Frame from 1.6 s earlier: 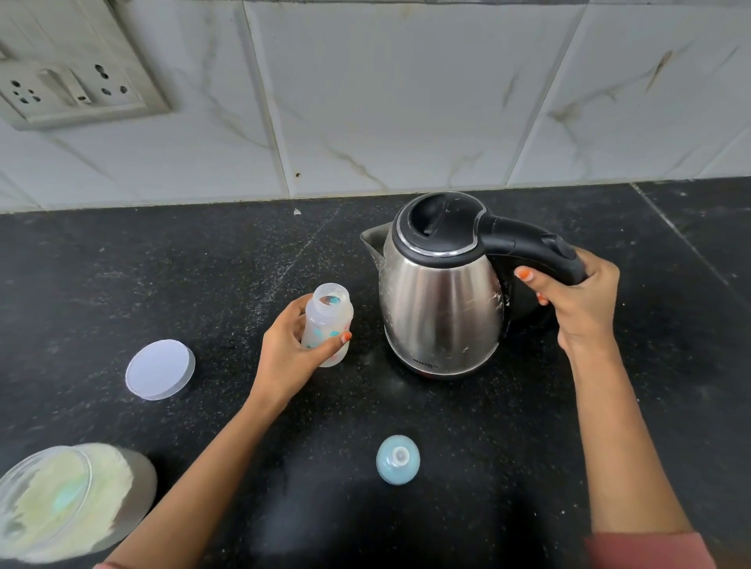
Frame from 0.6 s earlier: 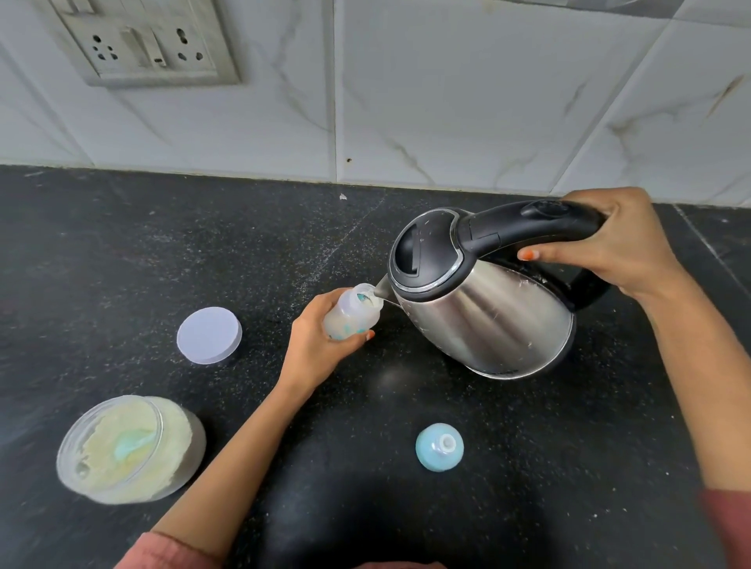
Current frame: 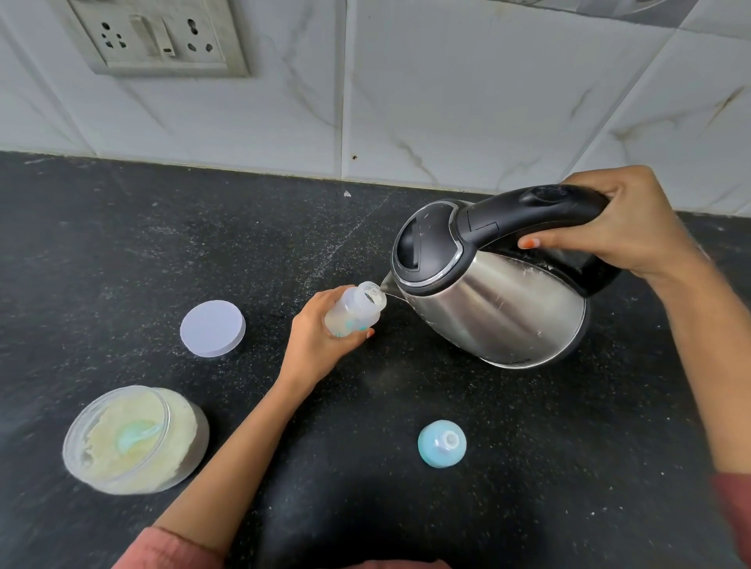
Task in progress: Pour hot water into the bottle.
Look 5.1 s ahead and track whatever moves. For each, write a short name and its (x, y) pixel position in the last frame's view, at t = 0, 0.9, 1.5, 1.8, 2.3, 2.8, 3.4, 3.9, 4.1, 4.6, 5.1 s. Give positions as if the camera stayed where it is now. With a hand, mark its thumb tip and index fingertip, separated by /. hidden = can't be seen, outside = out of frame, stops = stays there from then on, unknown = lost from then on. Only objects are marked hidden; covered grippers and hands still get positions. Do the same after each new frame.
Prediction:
steel electric kettle with black handle: (487, 289) (489, 285) (497, 286) (499, 284) (504, 283) (505, 284) (510, 282) (512, 284) (514, 283) stops
left hand: (369, 332)/(356, 288) (368, 334)/(354, 290) (369, 337)/(354, 293) (370, 336)/(355, 294) (374, 339)/(359, 295) (376, 339)/(361, 295) (377, 338)/(361, 296) (380, 338)/(365, 294) stops
right hand: (522, 246)/(536, 216) (518, 238)/(526, 206) (524, 238)/(532, 204) (527, 236)/(529, 200) (532, 236)/(532, 197) (533, 234)/(536, 197) (538, 234)/(543, 197) (538, 240)/(546, 196) (542, 233)/(549, 194) (546, 234)/(552, 193) (546, 232)/(560, 196)

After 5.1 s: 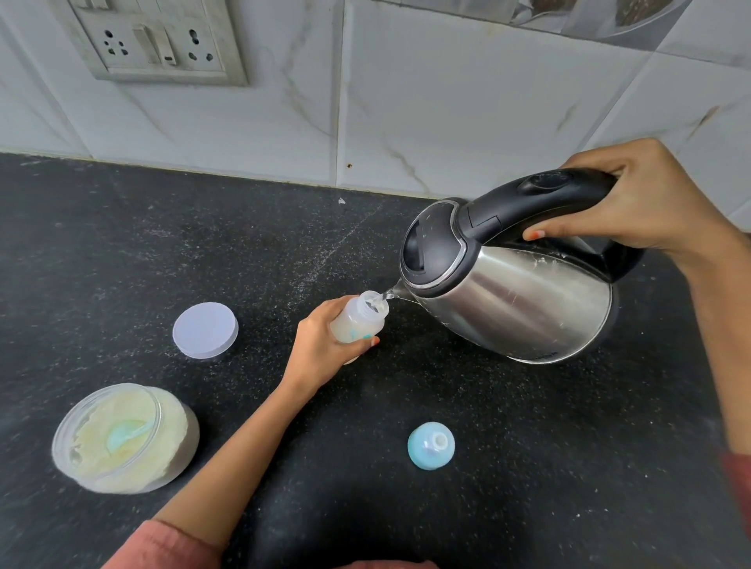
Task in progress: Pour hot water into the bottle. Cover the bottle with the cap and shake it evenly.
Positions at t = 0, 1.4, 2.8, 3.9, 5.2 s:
steel electric kettle with black handle: (502, 284) (504, 306) (556, 293) stops
clear plastic baby bottle: (359, 320) (369, 321) (391, 327) (355, 404) (331, 440)
blue bottle cap with clear cover: (431, 446) (431, 446) (431, 446) (431, 446) (337, 431)
left hand: (375, 341)/(362, 298) (389, 337)/(370, 292) (410, 345)/(388, 296) (377, 424)/(357, 368) (352, 465)/(338, 408)
right hand: (528, 235)/(541, 202) (553, 260)/(585, 228) (660, 276)/(673, 263) (536, 370)/(542, 350) (324, 454)/(325, 382)

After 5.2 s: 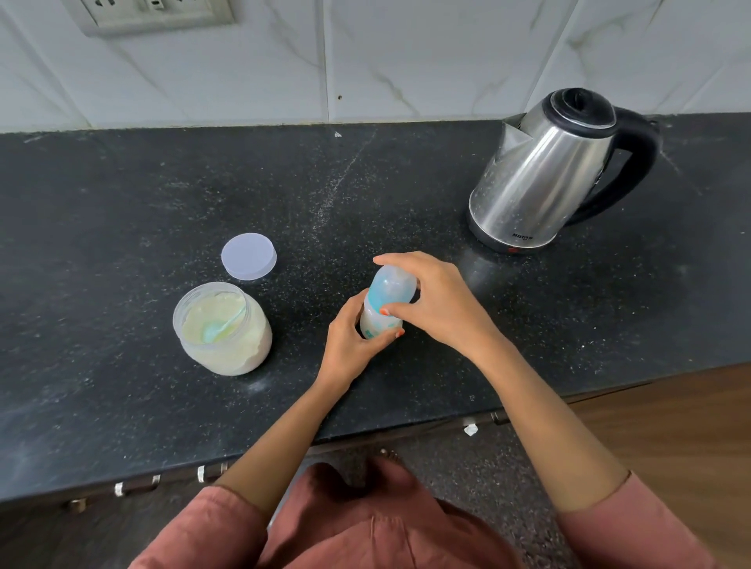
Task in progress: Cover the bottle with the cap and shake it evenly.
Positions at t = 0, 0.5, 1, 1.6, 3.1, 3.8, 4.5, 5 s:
clear plastic baby bottle: (380, 317) (380, 319) (381, 318) (381, 318) (380, 321) (380, 320) (383, 320) (411, 306)
blue bottle cap with clear cover: (391, 289) (387, 290) (388, 289) (388, 290) (388, 291) (388, 291) (389, 291) (441, 264)
left hand: (402, 330)/(380, 293) (400, 331)/(382, 295) (401, 331)/(382, 292) (400, 332)/(382, 291) (399, 331)/(383, 291) (400, 331)/(383, 292) (392, 331)/(381, 293) (347, 315)/(327, 278)
right hand: (384, 309)/(374, 255) (377, 304)/(369, 259) (395, 315)/(377, 255) (381, 323)/(387, 271) (384, 328)/(384, 267) (380, 321)/(383, 272) (366, 326)/(388, 278) (399, 301)/(416, 279)

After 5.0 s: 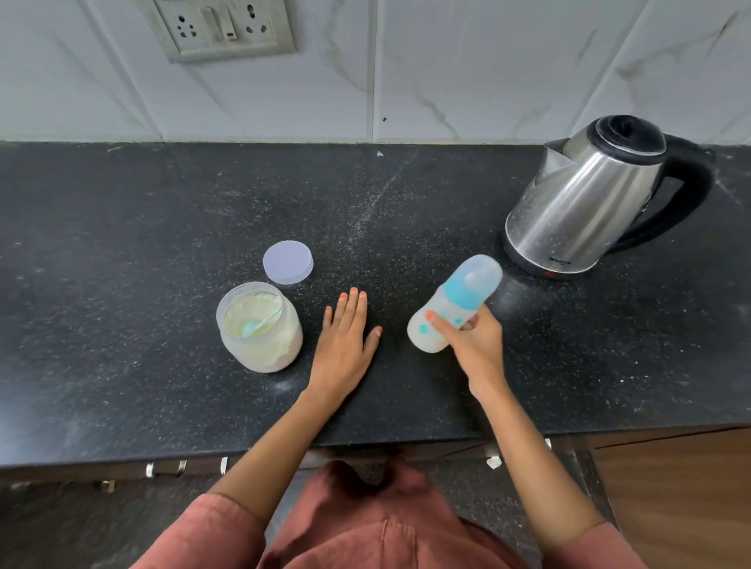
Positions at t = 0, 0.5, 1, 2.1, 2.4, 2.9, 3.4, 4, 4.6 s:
clear plastic baby bottle: (440, 320) (438, 352) (480, 314) (467, 307) (469, 305) (426, 338) (433, 334) (443, 326) (476, 302)
blue bottle cap with clear cover: (473, 282) (471, 303) (532, 287) (520, 275) (520, 275) (463, 285) (470, 281) (486, 281) (529, 278)
right hand: (428, 315)/(447, 294) (442, 329)/(434, 325) (486, 299)/(489, 291) (472, 291)/(475, 284) (479, 288)/(476, 281) (427, 317)/(429, 305) (434, 311)/(438, 300) (445, 306)/(449, 293) (487, 285)/(485, 278)

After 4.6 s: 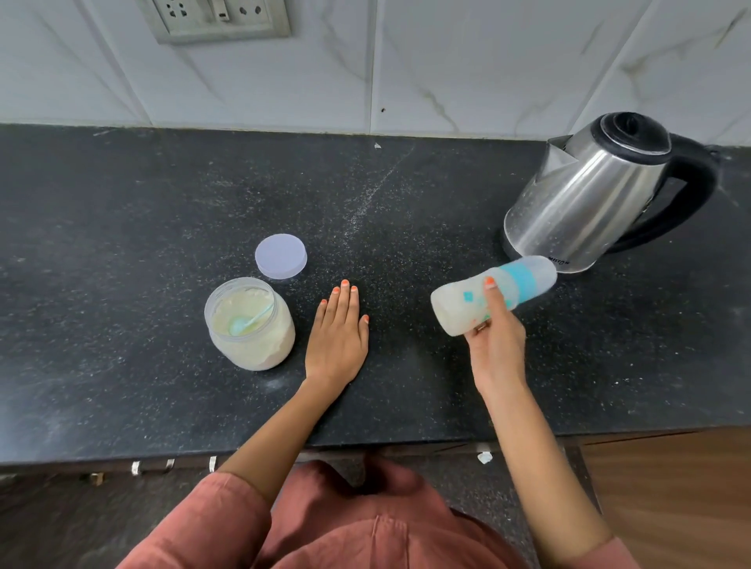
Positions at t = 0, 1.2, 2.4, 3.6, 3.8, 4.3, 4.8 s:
clear plastic baby bottle: (473, 302) (450, 314) (432, 336) (424, 344) (478, 298) (446, 325) (425, 346)
blue bottle cap with clear cover: (528, 278) (503, 274) (476, 285) (455, 285) (539, 277) (494, 276) (454, 286)
right hand: (485, 285)/(483, 278) (453, 294)/(457, 283) (431, 315)/(435, 301) (418, 325)/(425, 310) (488, 279)/(492, 270) (442, 306)/(452, 292) (418, 328)/(425, 312)

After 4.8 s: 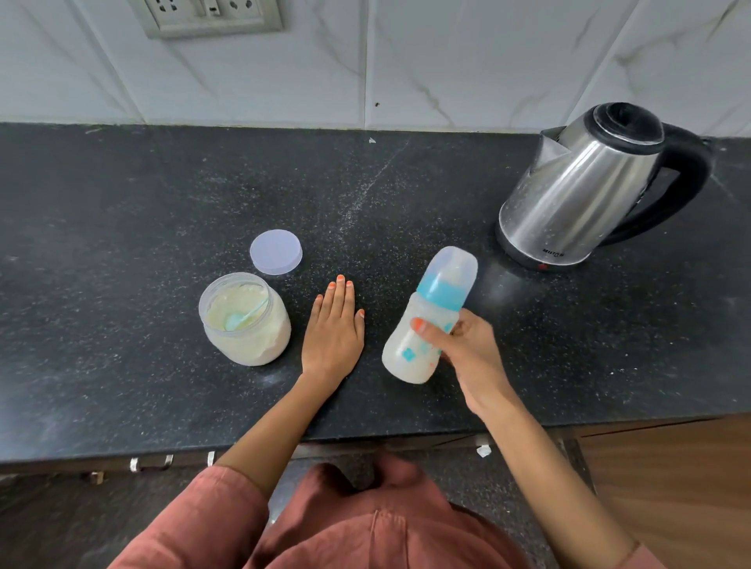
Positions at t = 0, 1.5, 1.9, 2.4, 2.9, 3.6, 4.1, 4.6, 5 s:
clear plastic baby bottle: (420, 339) (419, 336) (415, 340) (447, 312) (468, 292) (455, 301) (456, 304) (423, 336) (429, 339)
blue bottle cap with clear cover: (448, 278) (450, 275) (446, 281) (494, 263) (529, 267) (510, 264) (514, 271) (448, 273) (452, 276)
right hand: (413, 320)/(420, 304) (412, 317)/(419, 301) (410, 318)/(414, 305) (454, 288)/(457, 276) (479, 273)/(483, 263) (467, 277)/(471, 269) (465, 284)/(468, 273) (417, 315)/(420, 302) (424, 316)/(429, 302)

